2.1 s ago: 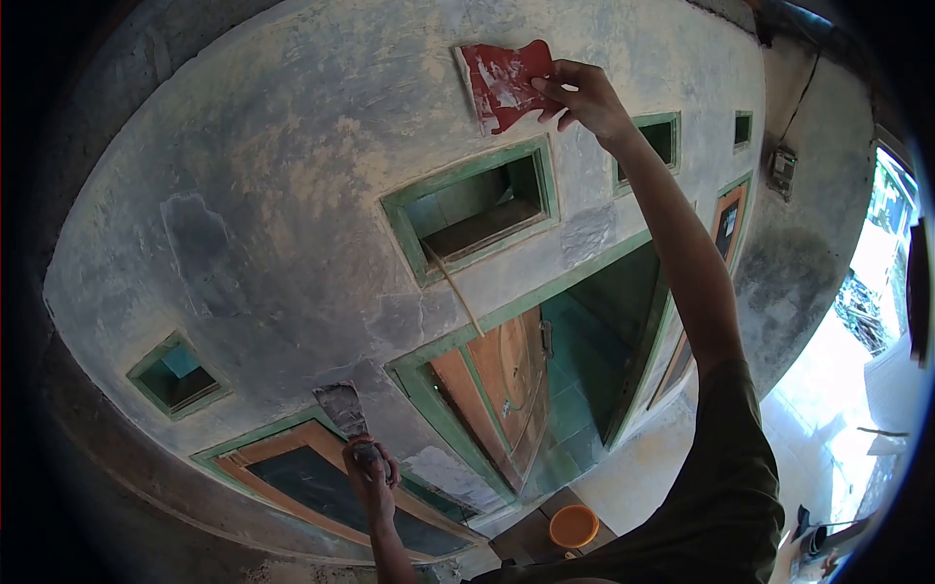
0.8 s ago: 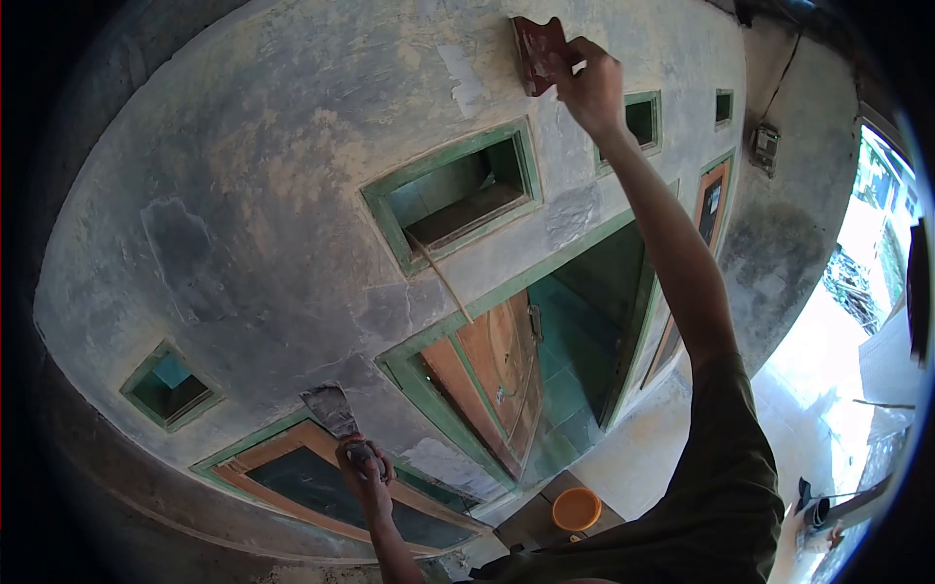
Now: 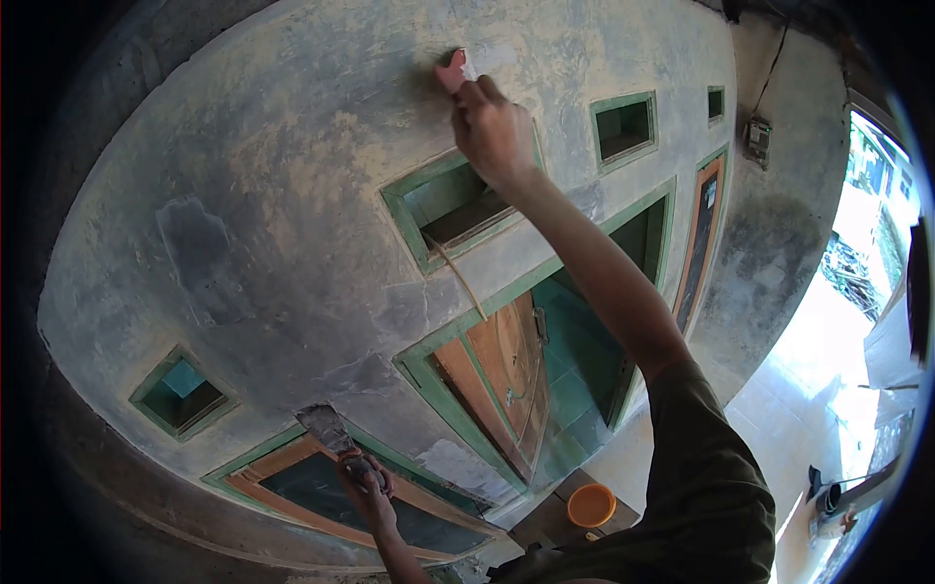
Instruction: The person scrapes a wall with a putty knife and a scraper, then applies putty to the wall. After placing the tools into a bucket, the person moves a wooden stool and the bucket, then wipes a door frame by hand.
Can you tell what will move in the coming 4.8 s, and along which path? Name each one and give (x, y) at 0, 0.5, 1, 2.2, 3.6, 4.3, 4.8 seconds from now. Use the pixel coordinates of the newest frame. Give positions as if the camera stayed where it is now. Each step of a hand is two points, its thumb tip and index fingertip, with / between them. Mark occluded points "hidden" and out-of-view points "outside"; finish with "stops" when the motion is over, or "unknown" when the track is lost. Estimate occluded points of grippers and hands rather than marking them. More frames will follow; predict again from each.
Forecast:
red plastic scraper: (454, 70) (464, 77) (504, 68) (492, 52) (510, 70) (556, 50) (519, 48)
metal putty knife: (335, 439) (339, 440) (354, 425) (335, 433) (331, 445) (332, 443) (321, 449)
left hand: (367, 474)/(355, 453) (370, 474)/(358, 455) (386, 461)/(371, 439) (371, 469)/(354, 449) (366, 477)/(347, 458) (369, 476)/(348, 456) (356, 482)/(342, 460)
right hand: (458, 106)/(463, 101) (487, 72)/(497, 77) (525, 66)/(541, 69) (492, 84)/(497, 78) (532, 65)/(540, 73) (574, 51)/(582, 58) (525, 64)/(533, 69)

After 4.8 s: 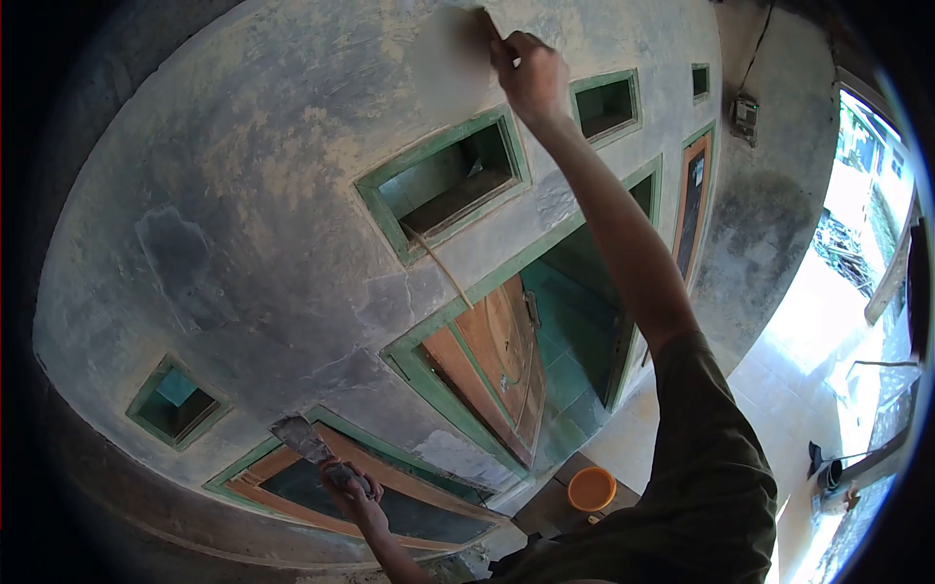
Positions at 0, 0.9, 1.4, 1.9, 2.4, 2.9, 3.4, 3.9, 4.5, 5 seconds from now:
red plastic scraper: (489, 29) (411, 47) (470, 48) (472, 53) (511, 45) (524, 42) (498, 45) (436, 57) (464, 51) (491, 55)
metal putty knife: (313, 448) (308, 449) (303, 456) (305, 454) (325, 440) (324, 436) (311, 436) (312, 432) (326, 434) (331, 433)
left hand: (349, 480)/(335, 458) (342, 481)/(328, 456) (339, 488)/(327, 466) (343, 485)/(329, 464) (360, 471)/(339, 451) (359, 467)/(340, 448) (347, 469)/(331, 447) (350, 468)/(335, 445) (362, 471)/(347, 445) (367, 468)/(347, 444)
right hand: (495, 45)/(505, 49) (410, 80)/(422, 79) (490, 49)/(500, 58) (485, 51)/(505, 56) (523, 44)/(540, 51) (532, 40)/(544, 46) (501, 43)/(512, 52) (436, 73)/(447, 75) (479, 47)/(493, 60) (508, 50)/(525, 55)

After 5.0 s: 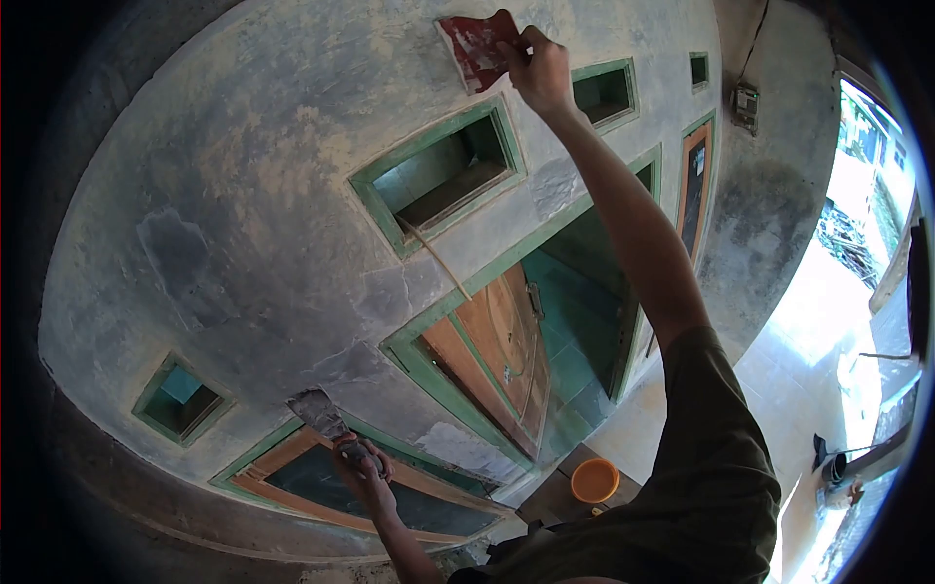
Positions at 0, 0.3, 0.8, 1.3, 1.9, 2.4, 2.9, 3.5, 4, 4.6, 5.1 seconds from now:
red plastic scraper: (481, 48) (509, 37) (503, 39) (433, 51) (399, 94) (436, 47) (499, 40) outside outside outside outside
metal putty knife: (330, 425) (328, 425) (331, 429) (323, 437) (332, 429) (333, 426) (335, 427) (342, 420) (320, 437) (312, 447) (308, 446)
left hand: (365, 458)/(347, 436) (365, 459)/(347, 439) (365, 462)/(346, 440) (359, 473)/(339, 447) (367, 463)/(346, 438) (364, 462)/(350, 440) (364, 463)/(350, 440) (372, 457)/(359, 432) (346, 471)/(338, 450) (338, 477)/(327, 459) (336, 477)/(325, 456)
right hand: (497, 43)/(515, 47) (526, 34)/(543, 37) (503, 39)/(520, 50) (430, 73)/(443, 77) (413, 100)/(424, 102) (453, 42)/(473, 48) (518, 34)/(536, 40) outside outside outside outside

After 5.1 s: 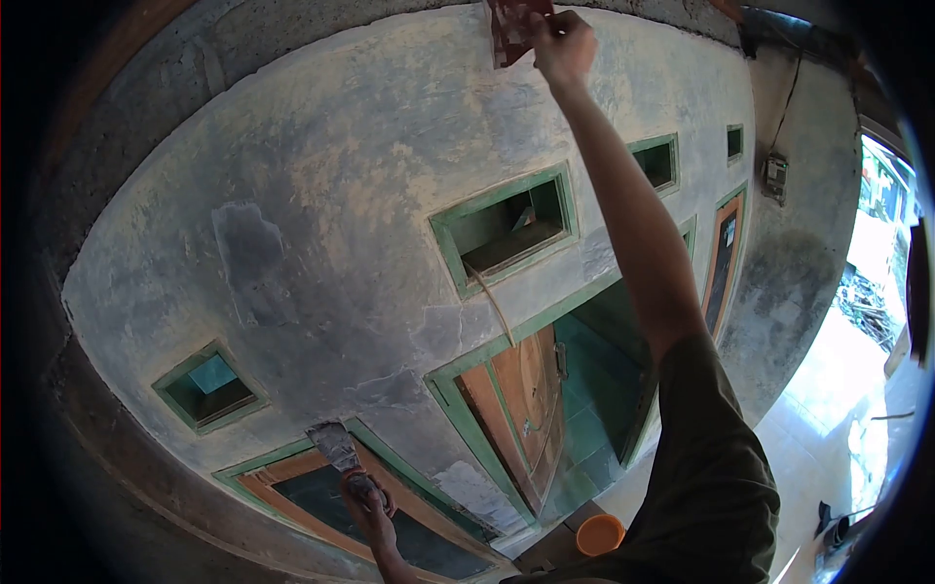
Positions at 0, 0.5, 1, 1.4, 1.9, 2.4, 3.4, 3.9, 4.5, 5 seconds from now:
red plastic scraper: (516, 28) (503, 38) (563, 48) (546, 33) (520, 8) (511, 19) (528, 90) (542, 147) (536, 66) (497, 47)
metal putty knife: (343, 457) (343, 461) (364, 458) (387, 452) (396, 451) (396, 452) (418, 449) (424, 451) (434, 452) (429, 443)
left hand: (369, 490)/(357, 470) (371, 490)/(357, 474) (389, 486)/(377, 473) (412, 485)/(398, 469) (420, 483)/(405, 468) (418, 485)/(404, 470) (440, 481)/(425, 468) (445, 484)/(431, 470) (458, 487)/(442, 470) (451, 479)/(437, 462)
right hand: (533, 17)/(542, 30) (522, 31)/(534, 40) (579, 46)/(593, 52) (566, 22)/(570, 26) (549, 14)/(533, 9) (556, 15)/(511, 18) (572, 97)/(545, 85) (579, 161)/(557, 150) (559, 53)/(552, 58) (518, 32)/(523, 37)

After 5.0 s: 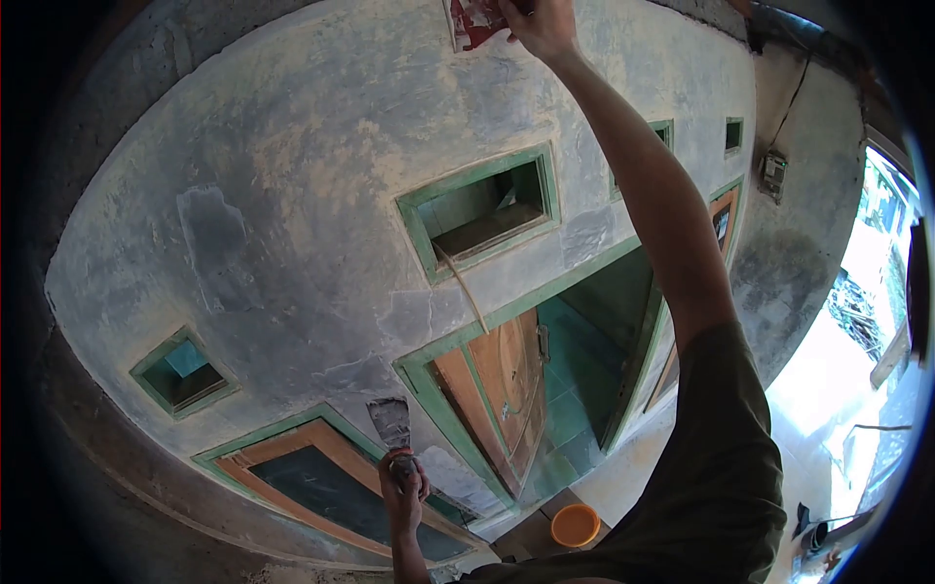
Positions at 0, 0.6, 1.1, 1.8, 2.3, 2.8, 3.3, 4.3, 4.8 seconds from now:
red plastic scraper: (478, 19) (524, 14) (574, 79) (514, 86) (414, 204) (532, 399) (518, 410) (390, 456) (351, 444)
metal putty knife: (394, 434) (391, 429) (393, 436) (374, 443) (381, 448) (422, 449) (425, 436) (335, 494) (316, 491)
left hand: (415, 472)/(402, 453) (412, 468)/(400, 449) (415, 474)/(401, 455) (394, 477)/(384, 463) (401, 485)/(390, 465) (437, 483)/(426, 466) (440, 473)/(434, 458) (354, 519)/(352, 511) (334, 519)/(330, 507)
right hand: (501, 3)/(507, 9) outside/(552, 3) (584, 78)/(586, 79) (515, 93)/(517, 92) (439, 221)/(440, 215) (555, 399)/(546, 402) (539, 421)/(534, 417) (410, 462)/(407, 457) (371, 448)/(367, 443)

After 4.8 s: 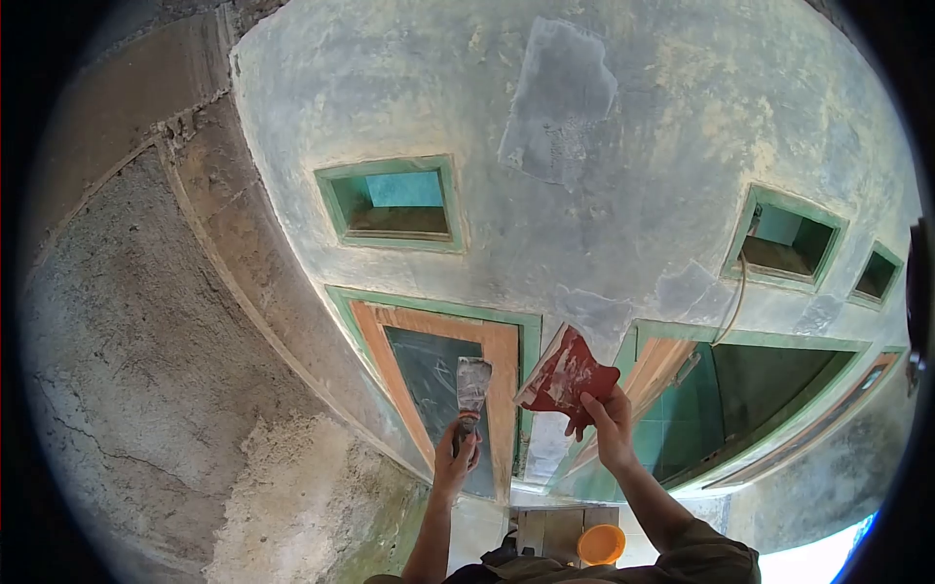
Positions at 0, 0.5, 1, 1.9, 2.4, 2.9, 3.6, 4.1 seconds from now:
red plastic scraper: (567, 380) (554, 382) (568, 395) (616, 424) (652, 483) (641, 527) (604, 541) (605, 541)
metal putty knife: (470, 397) (460, 400) (473, 398) (526, 416) (581, 447) (604, 497) (583, 532) (591, 530)
left hand: (472, 435)/(472, 420) (462, 438)/(463, 426) (473, 438)/(477, 425) (522, 451)/(523, 441) (566, 472)/(569, 464) (587, 508)/(589, 505) (567, 536)/(566, 529) (575, 532)/(567, 531)
right hand: (588, 396)/(582, 387) (574, 399)/(568, 393) (587, 410)/(582, 405) (622, 442)/(620, 439) (650, 493)/(647, 492) (638, 531)/(642, 530) (601, 541)/(602, 544) (603, 540)/(604, 545)

